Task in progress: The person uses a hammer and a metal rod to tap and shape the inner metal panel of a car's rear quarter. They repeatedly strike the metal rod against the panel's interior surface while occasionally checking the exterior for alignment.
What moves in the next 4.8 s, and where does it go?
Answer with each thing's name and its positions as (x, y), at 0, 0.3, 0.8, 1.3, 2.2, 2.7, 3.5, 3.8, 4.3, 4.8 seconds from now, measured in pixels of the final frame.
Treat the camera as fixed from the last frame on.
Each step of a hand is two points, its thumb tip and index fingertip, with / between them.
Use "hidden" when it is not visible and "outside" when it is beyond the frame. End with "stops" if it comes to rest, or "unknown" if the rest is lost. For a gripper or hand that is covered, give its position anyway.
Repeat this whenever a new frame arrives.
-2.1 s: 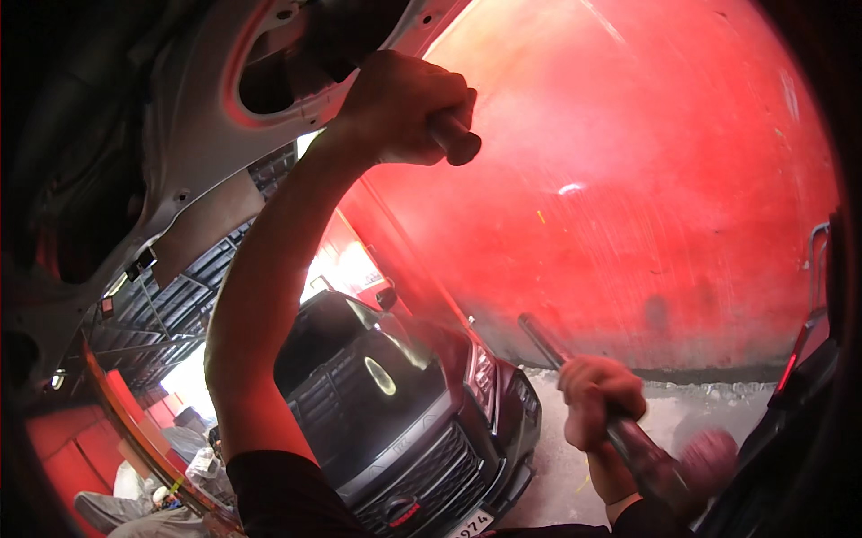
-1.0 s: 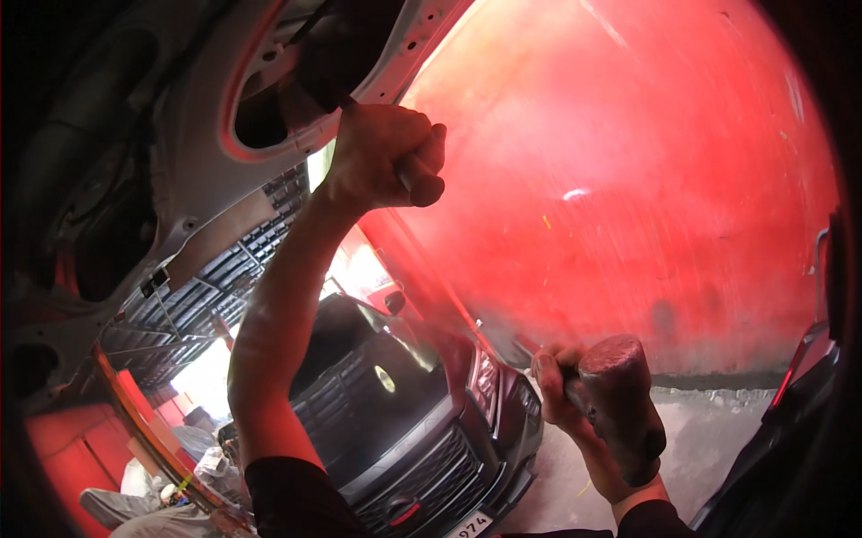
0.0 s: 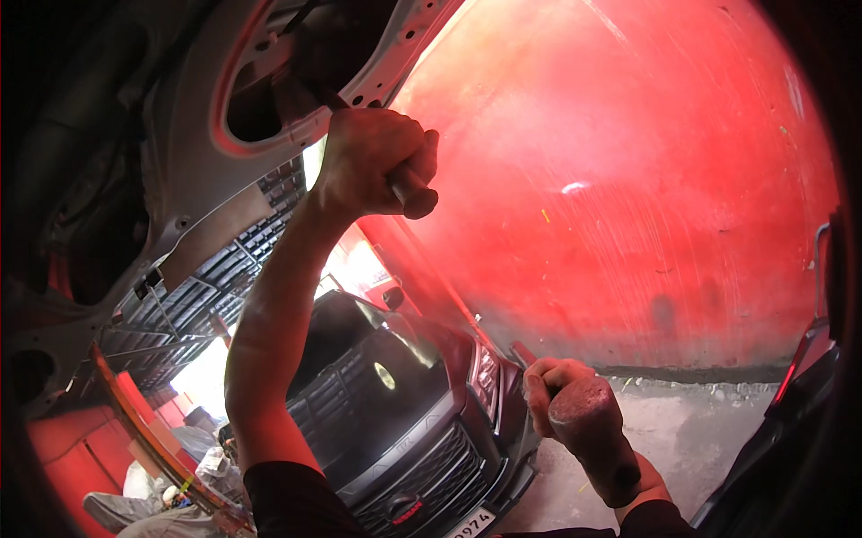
ball-peen hammer: (579, 414) (554, 395) (497, 272) (500, 257) (610, 340) (608, 377) (568, 399) (565, 405) (566, 414) (558, 415)
metal rod with flattened tip: (370, 145) (372, 142) (373, 142) (379, 129) (389, 139) (407, 145) (373, 147) (369, 148) (363, 145) (355, 145)
left hand: (417, 153)/(388, 169) (422, 155)/(390, 165) (425, 157)/(414, 164) (432, 139)/(419, 147) (446, 158)/(428, 161) (466, 164)/(444, 181) (412, 155)/(391, 169) (407, 154)/(386, 168) (416, 135)/(374, 161) (410, 139)/(364, 165)
right hand: (527, 373)/(540, 390) (506, 364)/(515, 372) (461, 278)/(472, 294) (462, 274)/(472, 286) (534, 315)/(541, 327) (549, 360)/(561, 375) (526, 396)/(533, 402) (517, 402)/(521, 406) (518, 392)/(530, 403) (511, 405)/(521, 408)

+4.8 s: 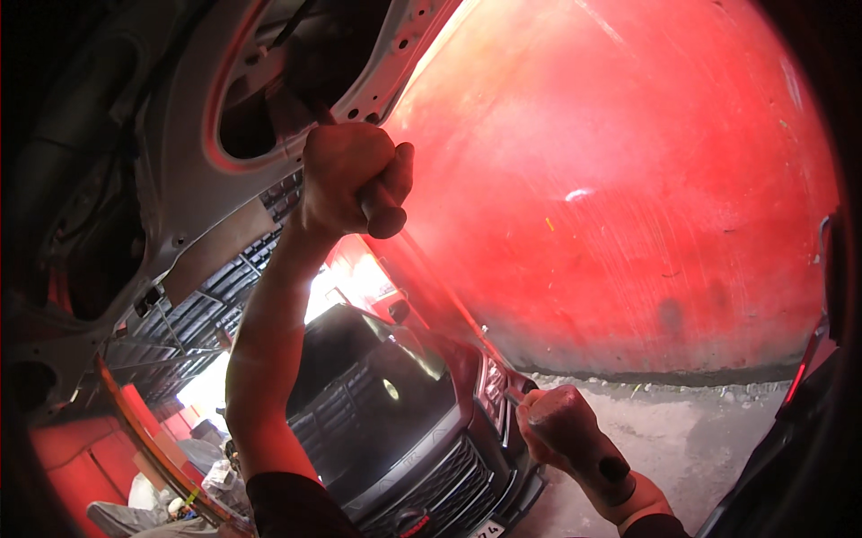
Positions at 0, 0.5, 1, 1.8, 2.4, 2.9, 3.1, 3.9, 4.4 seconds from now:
ball-peen hammer: (566, 430) (557, 435) (564, 436) (573, 422) (503, 265) (643, 410) (641, 409) (614, 421) (630, 478)
metal rod with flattened tip: (347, 161) (348, 167) (352, 168) (359, 166) (365, 149) (447, 214) (497, 269) (581, 364) (630, 460)
left hand: (404, 153)/(358, 181) (384, 173)/(352, 190) (392, 167)/(361, 190) (407, 170)/(378, 186) (424, 166)/(410, 165) (517, 254)/(491, 264) (547, 348)/(531, 341) (603, 399)/(607, 394) (404, 167)/(394, 162)
right hand: (517, 422)/(527, 425) (535, 439)/(541, 438) (531, 430)/(538, 434) (505, 398)/(511, 390) (519, 301)/(518, 312) (578, 377)/(582, 371) (590, 404)/(582, 357) (604, 406)/(603, 408) (642, 454)/(632, 459)

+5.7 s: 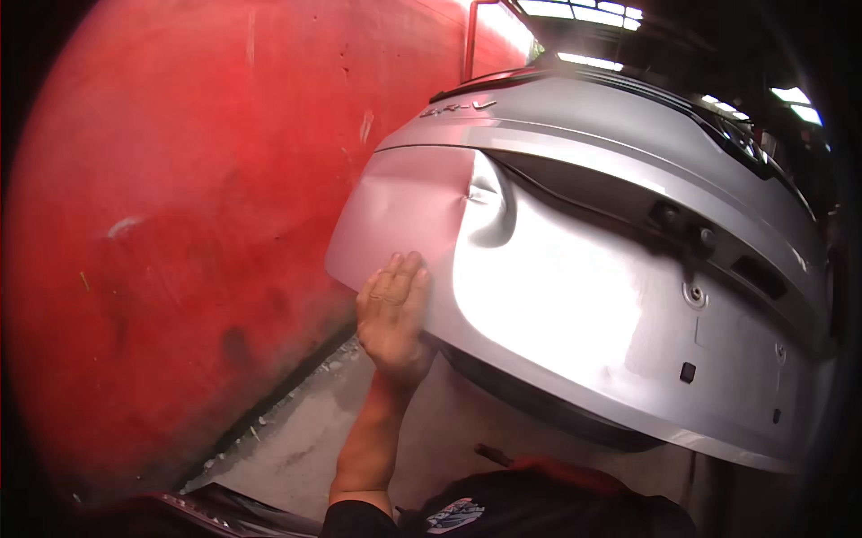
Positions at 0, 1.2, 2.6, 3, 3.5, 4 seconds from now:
ball-peen hammer: hidden hidden (496, 347) (525, 303) (485, 285) (490, 240)
metal rod with flattened tip: hidden hidden (450, 338) (454, 261) (422, 203) (503, 157)
silver car tailgate: (599, 256) (589, 240) (527, 48) outside (670, 27) (670, 27)
left hand: (419, 300)/(423, 270) (438, 282)/(440, 263) outside unknown
right hand: (510, 466)/(510, 468) (503, 468)/(504, 469) (489, 378)/(488, 375) (496, 336)/(511, 332) (461, 305)/(472, 294) (494, 261)/(496, 265)

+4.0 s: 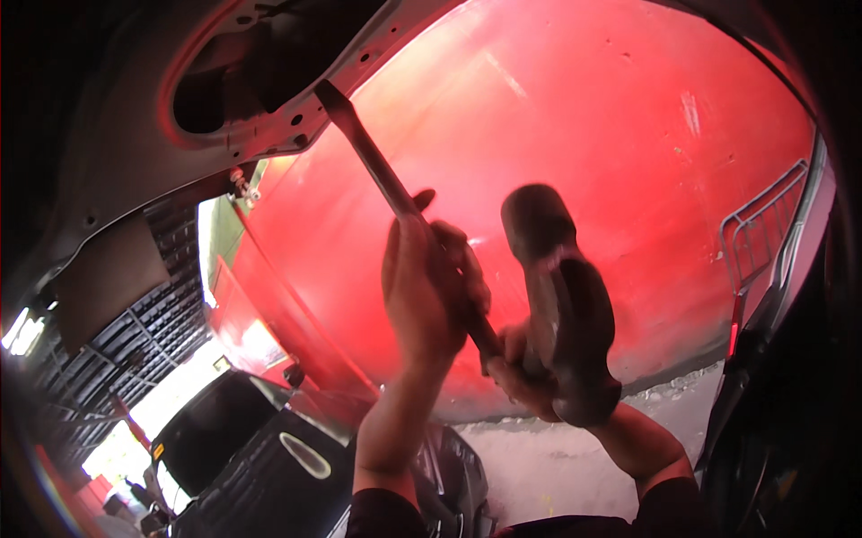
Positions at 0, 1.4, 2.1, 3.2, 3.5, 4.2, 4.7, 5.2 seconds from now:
ball-peen hammer: (560, 330) (553, 403) (533, 430) (448, 369) (443, 358) (404, 308) (467, 363) (464, 416)
metal rod with flattened tip: (415, 226) (412, 167) (315, 162) (302, 140) (305, 139) (308, 135) (310, 134) (333, 174)
left hand: (400, 219)/(428, 198) (469, 158)/(447, 162) (358, 154)/(342, 156) (342, 135)/(315, 141) (345, 131)/(319, 138) (347, 133)/(321, 139) (350, 122)/(323, 131) (372, 161)/(362, 157)
right hand: (493, 364)/(510, 373) (527, 416)/(527, 411) (484, 447)/(483, 436) (392, 360)/(400, 356) (384, 336)/(389, 328) (371, 314)/(368, 314) (426, 355)/(420, 348) (440, 433)/(444, 428)

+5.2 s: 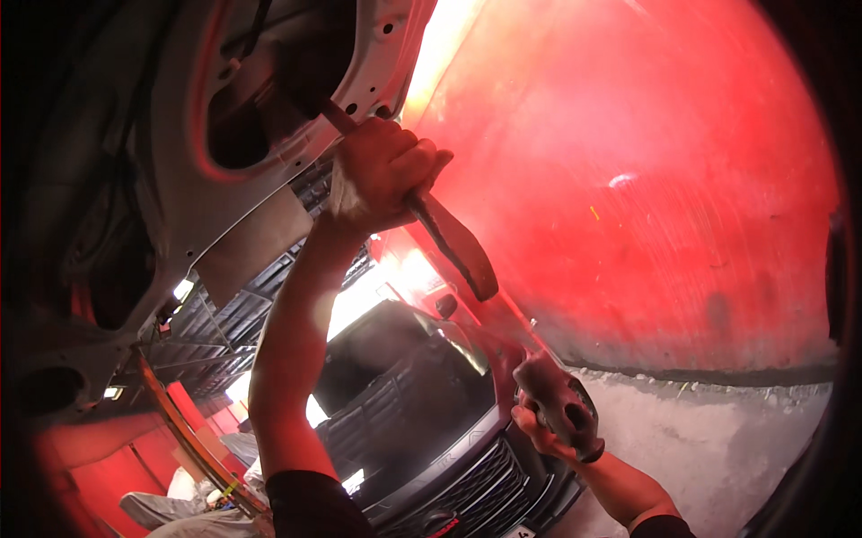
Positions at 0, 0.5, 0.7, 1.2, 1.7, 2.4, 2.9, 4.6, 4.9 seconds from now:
ball-peen hammer: (550, 406) (556, 433) (551, 438) (566, 429) (511, 329) (604, 423) (616, 423) (642, 453) (651, 443)
metal rod with flattened tip: (397, 186) (366, 153) (364, 154) (362, 146) (347, 98) (388, 150) (366, 137) (377, 131) (377, 129)
left hand: (440, 159)/(425, 160) (411, 126)/(399, 130) (403, 127)/(393, 130) (398, 117)/(377, 134) (390, 92)/(380, 83) (432, 133)/(419, 126) (405, 109)/(388, 112) (420, 103)/(405, 99) (404, 92)/(388, 104)
right hand: (522, 418)/(526, 414) (508, 424)/(516, 432) (517, 422)/(532, 428) (517, 418)/(534, 422) (486, 334)/(476, 321) (552, 418)/(570, 421) (560, 433)/(577, 425) (594, 442)/(597, 437) (592, 432)/(604, 424)

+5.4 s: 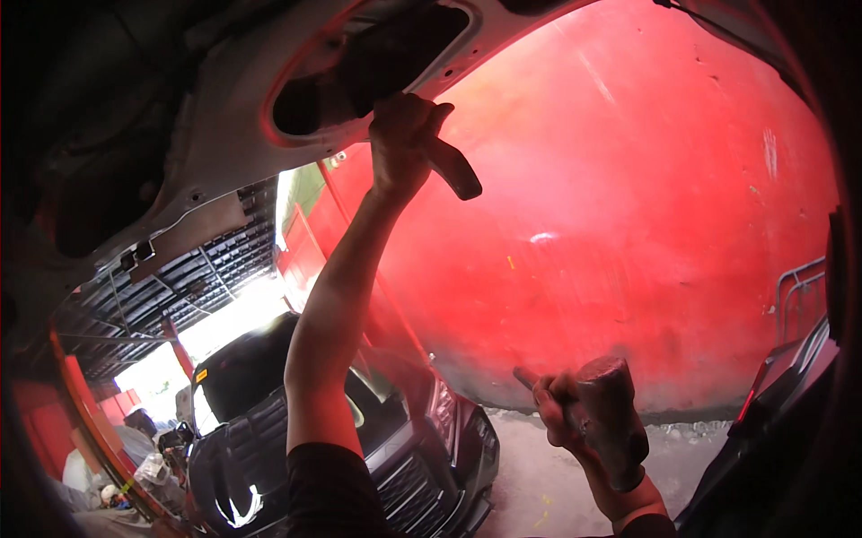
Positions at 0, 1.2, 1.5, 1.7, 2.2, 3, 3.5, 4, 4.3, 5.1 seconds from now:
ball-peen hammer: (595, 414) (587, 424) (606, 441) (513, 279) (596, 426) (572, 443) (558, 446) (582, 447) (557, 327) (526, 433)
metal rod with flattened tip: (420, 137) (415, 130) (417, 127) (431, 141) (435, 154) (402, 151) (393, 150) (399, 147) (381, 117) (523, 316)
left hand: (443, 115)/(430, 124) (447, 107)/(427, 120) (443, 106)/(424, 118) (456, 116)/(441, 127) (470, 130)/(456, 134) (432, 130)/(418, 131) (425, 130)/(412, 131) (426, 120)/(416, 124) (414, 104)/(408, 100) (523, 386)/(533, 376)
right hand: (533, 401)/(544, 409) (543, 406)/(546, 411) (558, 376)/(577, 388) (479, 308)/(490, 311) (541, 422)/(544, 412) (530, 413)/(538, 421) (520, 416)/(531, 424) (531, 368)/(544, 380) (519, 331)/(513, 318) (511, 437)/(517, 425)

